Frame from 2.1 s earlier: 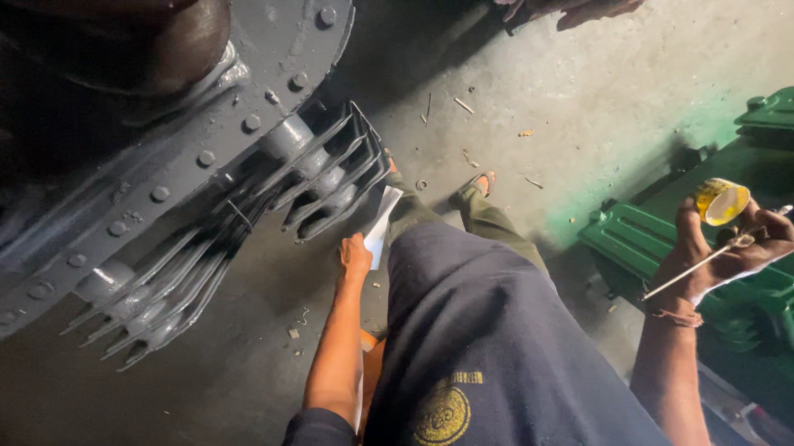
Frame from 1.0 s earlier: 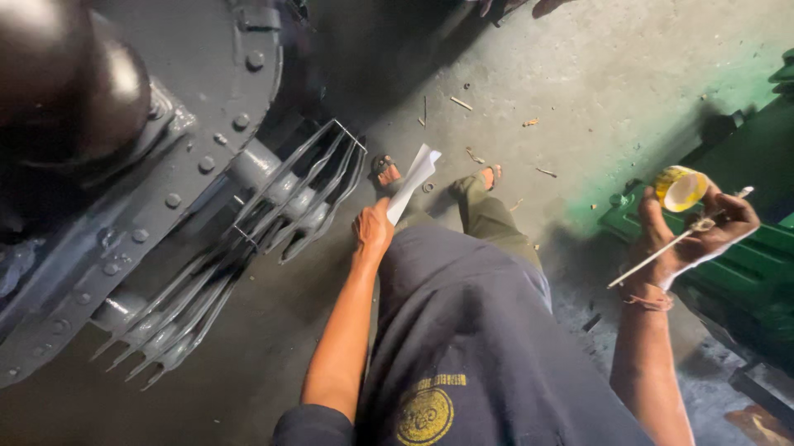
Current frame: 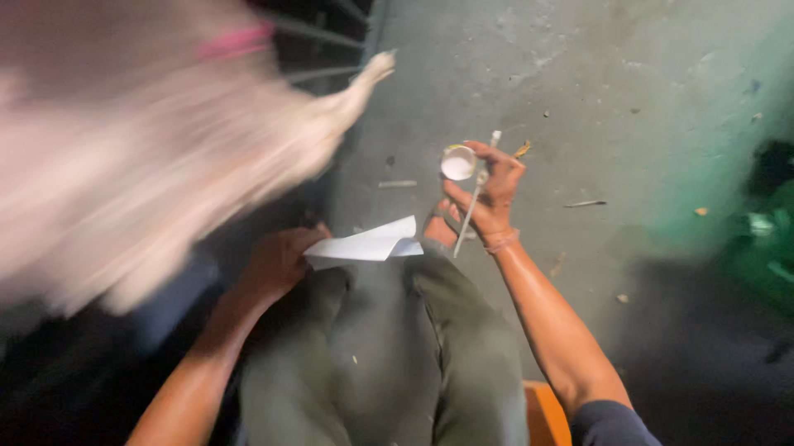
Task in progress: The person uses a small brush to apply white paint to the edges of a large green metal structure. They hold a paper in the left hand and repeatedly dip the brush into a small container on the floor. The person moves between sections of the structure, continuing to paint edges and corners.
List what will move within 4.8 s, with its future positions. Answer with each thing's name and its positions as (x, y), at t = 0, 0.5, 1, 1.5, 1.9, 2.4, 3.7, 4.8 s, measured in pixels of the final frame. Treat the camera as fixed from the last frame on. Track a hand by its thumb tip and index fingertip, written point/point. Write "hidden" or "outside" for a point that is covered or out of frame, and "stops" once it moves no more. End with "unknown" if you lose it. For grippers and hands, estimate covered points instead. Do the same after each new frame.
small yellow paint cup: (458, 162) (427, 122) (428, 125) (443, 118) stops
thin paintbrush: (476, 195) (438, 145) (435, 145) (472, 178) (439, 178) (375, 164) (301, 72) (313, 65)
folded white paper sheet: (370, 243) (361, 194) (344, 190) (403, 174) (387, 174) (370, 202) (347, 209) (344, 205)
left hand: (314, 247)/(323, 247) (317, 184)/(331, 177) (309, 185)/(326, 174) (364, 180)/(375, 171) (354, 176)/(363, 171) (343, 205)/(355, 196) (325, 209)/(333, 207) (323, 206)/(330, 206)
right hand: (445, 183)/(481, 152) (420, 133)/(439, 109) (420, 139)/(442, 109) (457, 147)/(453, 146) (415, 164)/(410, 150) (331, 145)/(331, 135) (255, 36)/(251, 9) (269, 21)/outside

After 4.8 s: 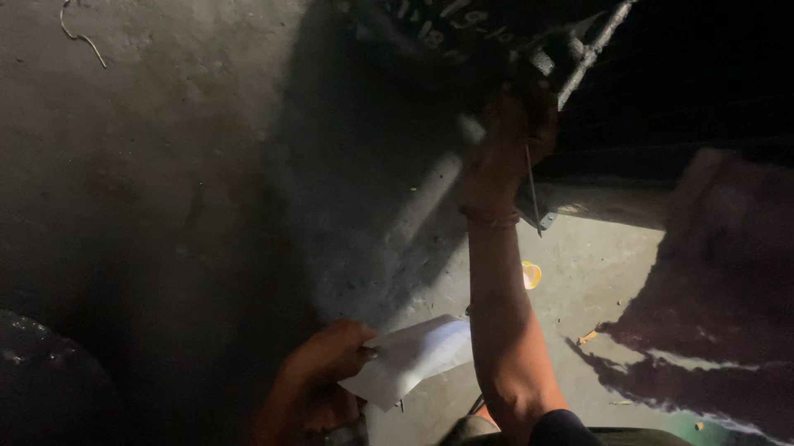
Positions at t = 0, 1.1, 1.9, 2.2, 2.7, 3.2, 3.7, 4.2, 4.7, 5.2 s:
thin paintbrush: (531, 173) (540, 172) (545, 169) (544, 169) (540, 169) (548, 160) (560, 159) stops
right hand: (508, 103)/(522, 82) (509, 104)/(519, 84) (528, 93)/(523, 80) (499, 100)/(517, 79) (514, 93)/(512, 76) (522, 91)/(514, 83) (532, 102)/(535, 76) (510, 101)/(513, 78) (496, 98)/(516, 69) (524, 93)/(522, 81)

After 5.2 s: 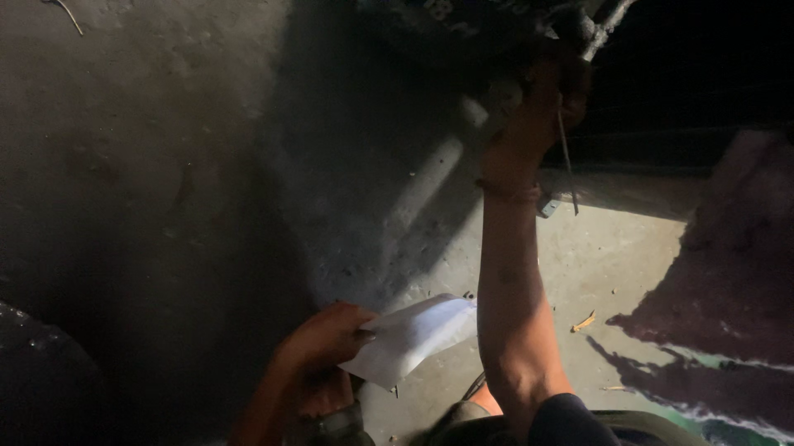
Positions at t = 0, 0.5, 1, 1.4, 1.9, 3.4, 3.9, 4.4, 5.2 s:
thin paintbrush: (566, 149) (562, 148) (558, 147) (560, 147) (562, 147) (557, 147) (572, 148) (580, 149) (585, 144)
right hand: (534, 72)/(532, 59) (554, 72)/(549, 49) (530, 76)/(529, 50) (525, 73)/(529, 37) (519, 79)/(531, 50) (528, 71)/(533, 44) (551, 84)/(543, 43) (516, 82)/(558, 44) (555, 74)/(559, 29)

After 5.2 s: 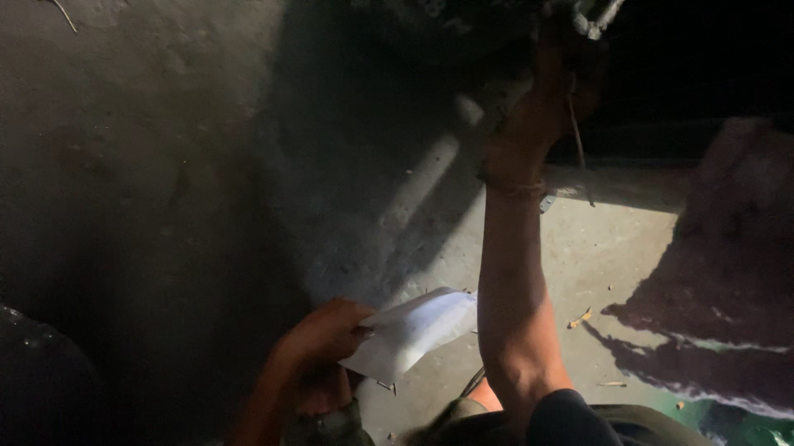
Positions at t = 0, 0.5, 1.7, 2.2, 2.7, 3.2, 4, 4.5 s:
thin paintbrush: (579, 140) (575, 141) (574, 141) (575, 139) (579, 139) (579, 138) (574, 168) (573, 173)
right hand: (548, 71)/(552, 27) (499, 78)/(544, 47) (555, 77)/(565, 42) (558, 73)/(555, 34) (545, 77)/(551, 38) (563, 74)/(573, 41) (551, 75)/(538, 80) (550, 77)/(546, 83)

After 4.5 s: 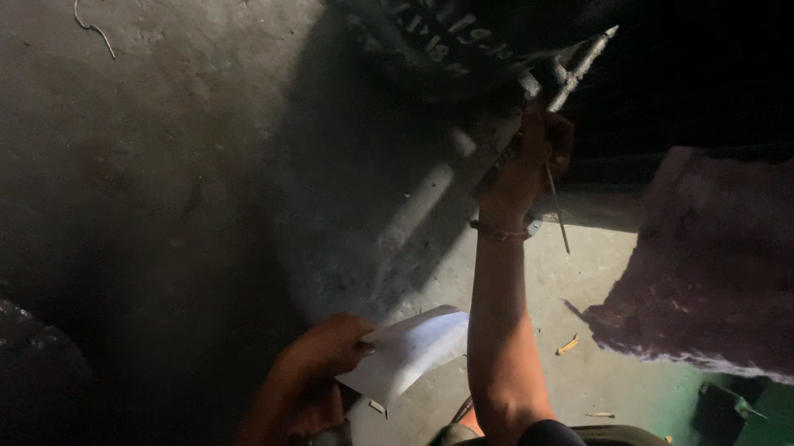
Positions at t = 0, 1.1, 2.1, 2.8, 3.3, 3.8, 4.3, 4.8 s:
thin paintbrush: (556, 198) (563, 348) (557, 349) (576, 375) (571, 376) (570, 376) stops
folded white paper sheet: (403, 352) (428, 373) (470, 367) (462, 390) stops
left hand: (369, 351)/(378, 346) (371, 367)/(390, 356) (411, 362)/(420, 354) (420, 369)/(418, 362) (419, 366)/(417, 359) (416, 372)/(421, 365) (401, 372)/(418, 361) (411, 372)/(419, 363)
right hand: (535, 115)/(531, 120) (483, 321)/(482, 308) (530, 321)/(549, 316) (575, 333)/(557, 331) (570, 335)/(550, 330) (569, 333)/(549, 330) (568, 328)/(549, 325) (567, 326)/(549, 322)

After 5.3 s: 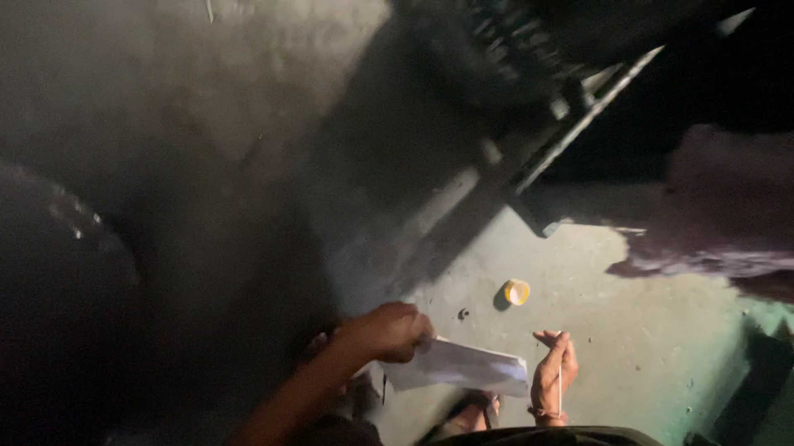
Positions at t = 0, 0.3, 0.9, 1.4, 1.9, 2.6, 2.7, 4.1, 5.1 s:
small yellow paint cup: (516, 292) (516, 292) (516, 292) (516, 292) (516, 292) (516, 289) (522, 285) outside hidden
thin paintbrush: (561, 375) (557, 375) (558, 369) (559, 375) (543, 377) (516, 316) (522, 311) hidden hidden
folded white paper sheet: (457, 367) (455, 365) (456, 364) (459, 365) (445, 354) (479, 357) (488, 364) outside outside
left hand: (408, 347)/(424, 343) (403, 346)/(420, 347) (414, 342)/(425, 343) (416, 342)/(425, 342) (402, 328)/(390, 329) (451, 314)/(441, 333) (457, 319)/(452, 334) outside outside
right hand: (566, 335)/(547, 332) (563, 338)/(545, 335) (563, 335)/(546, 333) (561, 335)/(547, 333) (533, 342)/(543, 347) (500, 302)/(525, 286) (505, 303)/(528, 286) outside unknown

